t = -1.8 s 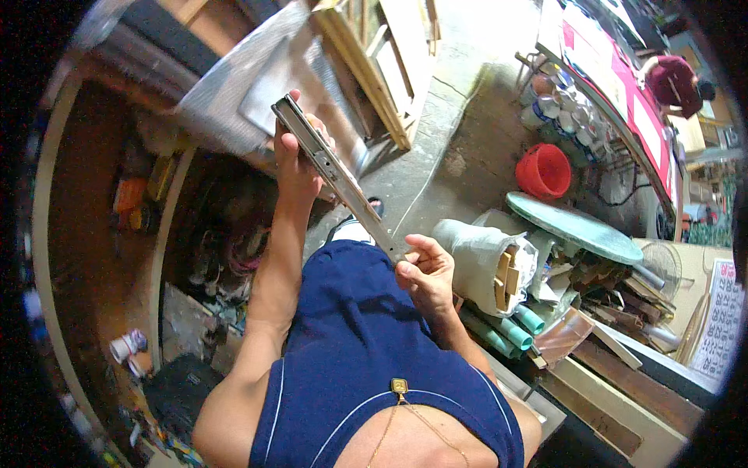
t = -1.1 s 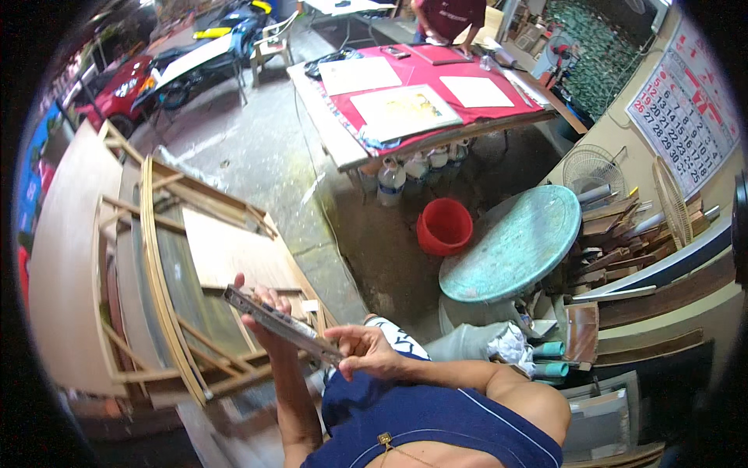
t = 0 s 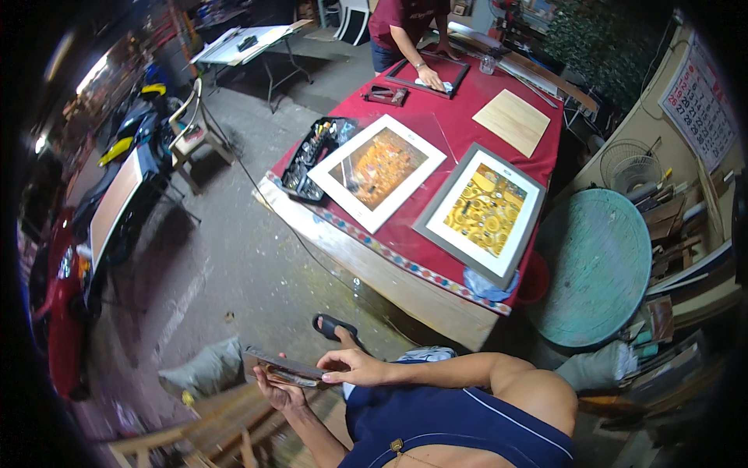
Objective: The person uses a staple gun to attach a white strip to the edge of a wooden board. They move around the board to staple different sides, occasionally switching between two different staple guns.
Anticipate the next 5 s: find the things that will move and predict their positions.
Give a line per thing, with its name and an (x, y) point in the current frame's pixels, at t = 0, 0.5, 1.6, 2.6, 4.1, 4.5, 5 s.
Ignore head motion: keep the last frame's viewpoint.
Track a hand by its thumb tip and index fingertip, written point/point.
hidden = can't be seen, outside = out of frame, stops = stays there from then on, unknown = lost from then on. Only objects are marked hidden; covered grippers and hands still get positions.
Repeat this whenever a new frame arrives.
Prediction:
metal staple gun: (284, 369) (192, 264) (103, 249) (100, 274) (101, 273) (103, 271) (104, 281)
left hand: (252, 370)/(254, 356) (189, 260)/(177, 261) (104, 243)/(105, 249) (95, 273)/(101, 275) (96, 276)/(101, 277) (96, 277)/(105, 276) (96, 282)/(106, 283)
right hand: (325, 380)/(319, 369) (207, 283)/(201, 261) (103, 252)/(103, 249) (98, 278)/(100, 276) (98, 279)/(101, 278) (99, 279)/(102, 276) (101, 288)/(105, 286)

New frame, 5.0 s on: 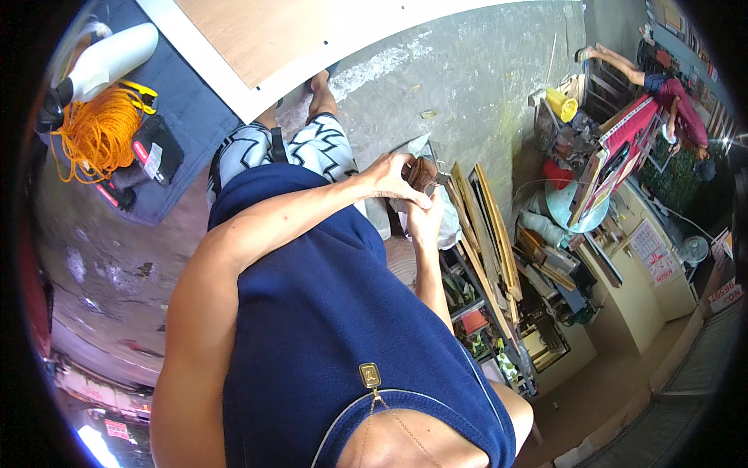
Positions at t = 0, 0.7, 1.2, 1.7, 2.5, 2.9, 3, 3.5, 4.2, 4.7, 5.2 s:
metal staple gun: (422, 174) (419, 156) (294, 118) (286, 112) (302, 111) (358, 93) (362, 84) (355, 76) (355, 73) (352, 78) (427, 44)
left hand: (425, 202)/(417, 172) (418, 193)/(410, 153) (313, 151)/(309, 129) (300, 138)/(301, 128) (319, 145)/(313, 124) (360, 116)/(359, 95) (337, 81)/(358, 76) (312, 52)/(332, 60) (314, 58)/(331, 64) (301, 57)/(330, 68) (372, 12)/(392, 29)
right hand: (409, 194)/(419, 182) (405, 183)/(406, 173) (301, 154)/(310, 132) (292, 145)/(297, 125) (303, 142)/(304, 130) (346, 125)/(361, 116) (348, 112)/(369, 105) (345, 104)/(366, 94) (341, 100)/(361, 93) (352, 105)/(371, 97) (417, 64)/(431, 65)

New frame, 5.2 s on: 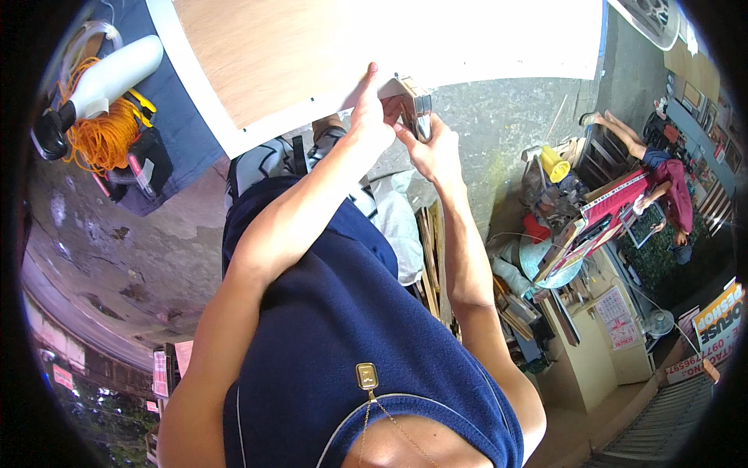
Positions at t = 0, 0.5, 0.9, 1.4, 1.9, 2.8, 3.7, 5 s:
metal staple gun: (415, 109) (407, 105) (413, 109) (466, 102) (467, 92) (499, 102) (499, 89) (542, 88)
left hand: (371, 64)/(389, 81) (364, 68)/(384, 80) (361, 68)/(385, 80) (435, 58)/(446, 72) (428, 54)/(438, 64) (492, 67)/(494, 76) (470, 54)/(482, 71) (518, 54)/(526, 68)
right hand: (399, 129)/(415, 129) (396, 127)/(409, 124) (403, 126)/(416, 126) (453, 118)/(462, 119) (457, 110)/(467, 112) (490, 118)/(497, 121) (495, 102)/(501, 109) (538, 99)/(540, 103)

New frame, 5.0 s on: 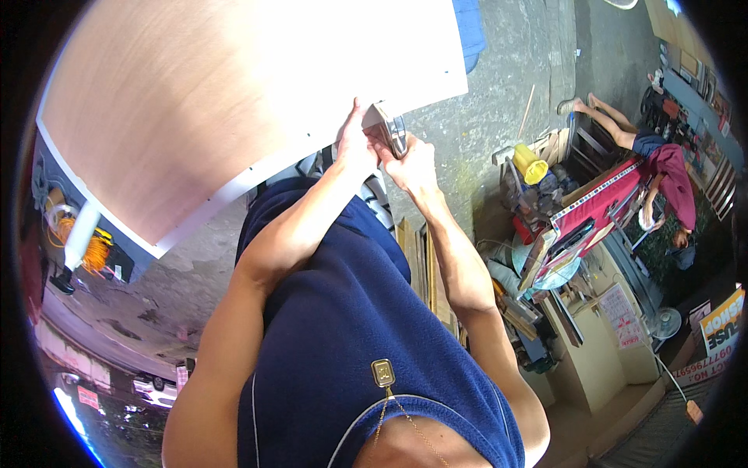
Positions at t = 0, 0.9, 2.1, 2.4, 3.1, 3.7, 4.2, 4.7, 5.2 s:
metal staple gun: (390, 129) (442, 112) (496, 94) (479, 82) (469, 67) (470, 69) (471, 67) (473, 52) (458, 1)
left hand: (352, 99)/(376, 106) (407, 75)/(415, 76) (400, 83)/(418, 93) (409, 83)/(403, 74) (432, 68)/(424, 68) (434, 67)/(428, 68) (438, 69)/(429, 68) (437, 74)/(430, 83) (430, 32)/(452, 20)
right hand: (380, 148)/(394, 147) (433, 129)/(445, 131) (501, 113)/(507, 108) (499, 102)/(490, 83) (489, 84)/(495, 67) (488, 85)/(497, 67) (489, 79)/(493, 65) (496, 67)/(496, 48) (480, 17)/outside

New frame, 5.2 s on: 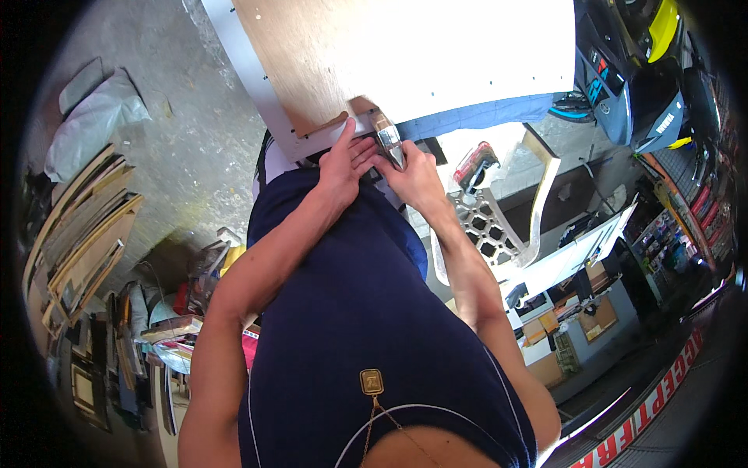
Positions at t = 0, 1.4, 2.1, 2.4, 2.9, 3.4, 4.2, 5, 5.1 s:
metal staple gun: (388, 139) (437, 122) (494, 113) (490, 108) (511, 125) (530, 104) (552, 123) (558, 104) (558, 103)
left hand: (350, 120)/(362, 139) (456, 148)/(440, 137) (516, 139)/(493, 123) (515, 134)/(493, 124) (531, 156)/(504, 123) (548, 126)/(528, 116) (573, 151)/(548, 121) (577, 122)/(558, 115) (577, 123)/(557, 115)
right hand: (378, 160)/(397, 160) (434, 149)/(442, 143) (481, 130)/(491, 137) (480, 130)/(491, 138) (511, 150)/(507, 135) (528, 126)/(530, 123) (548, 150)/(546, 131) (553, 123)/(552, 118) (553, 123)/(552, 118)

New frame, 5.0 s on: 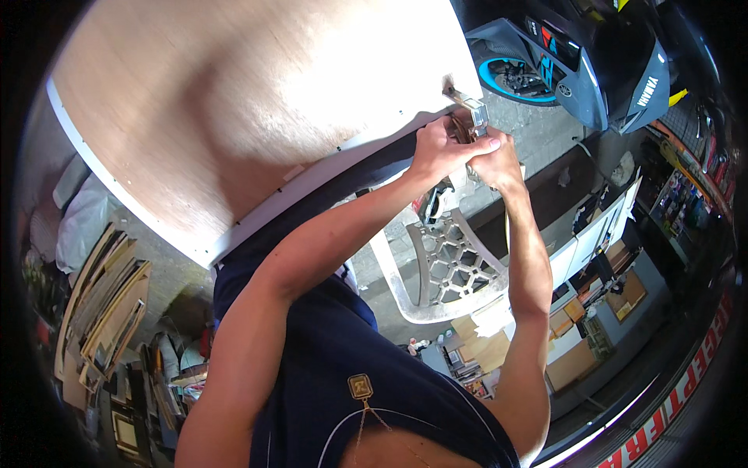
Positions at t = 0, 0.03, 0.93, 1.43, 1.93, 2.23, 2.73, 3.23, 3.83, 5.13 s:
metal staple gun: (470, 118) (469, 117) (392, 198) (238, 151) (266, 128) (261, 124) (253, 127) (128, 36) (108, 44) hidden
left hand: (494, 140)/(473, 133) (495, 141)/(472, 134) (414, 227)/(395, 193) (232, 182)/(220, 152) (123, 250)/(121, 246) (120, 226)/(122, 216) (62, 137)/(66, 122) unknown
right hand: (469, 145)/(470, 137) (469, 145)/(470, 137) (384, 227)/(384, 208) (241, 162)/(239, 153) (252, 139)/(281, 129) (257, 144)/(293, 128) (225, 132)/(278, 128) (107, 55)/(143, 40) (92, 49)/(119, 48) unknown

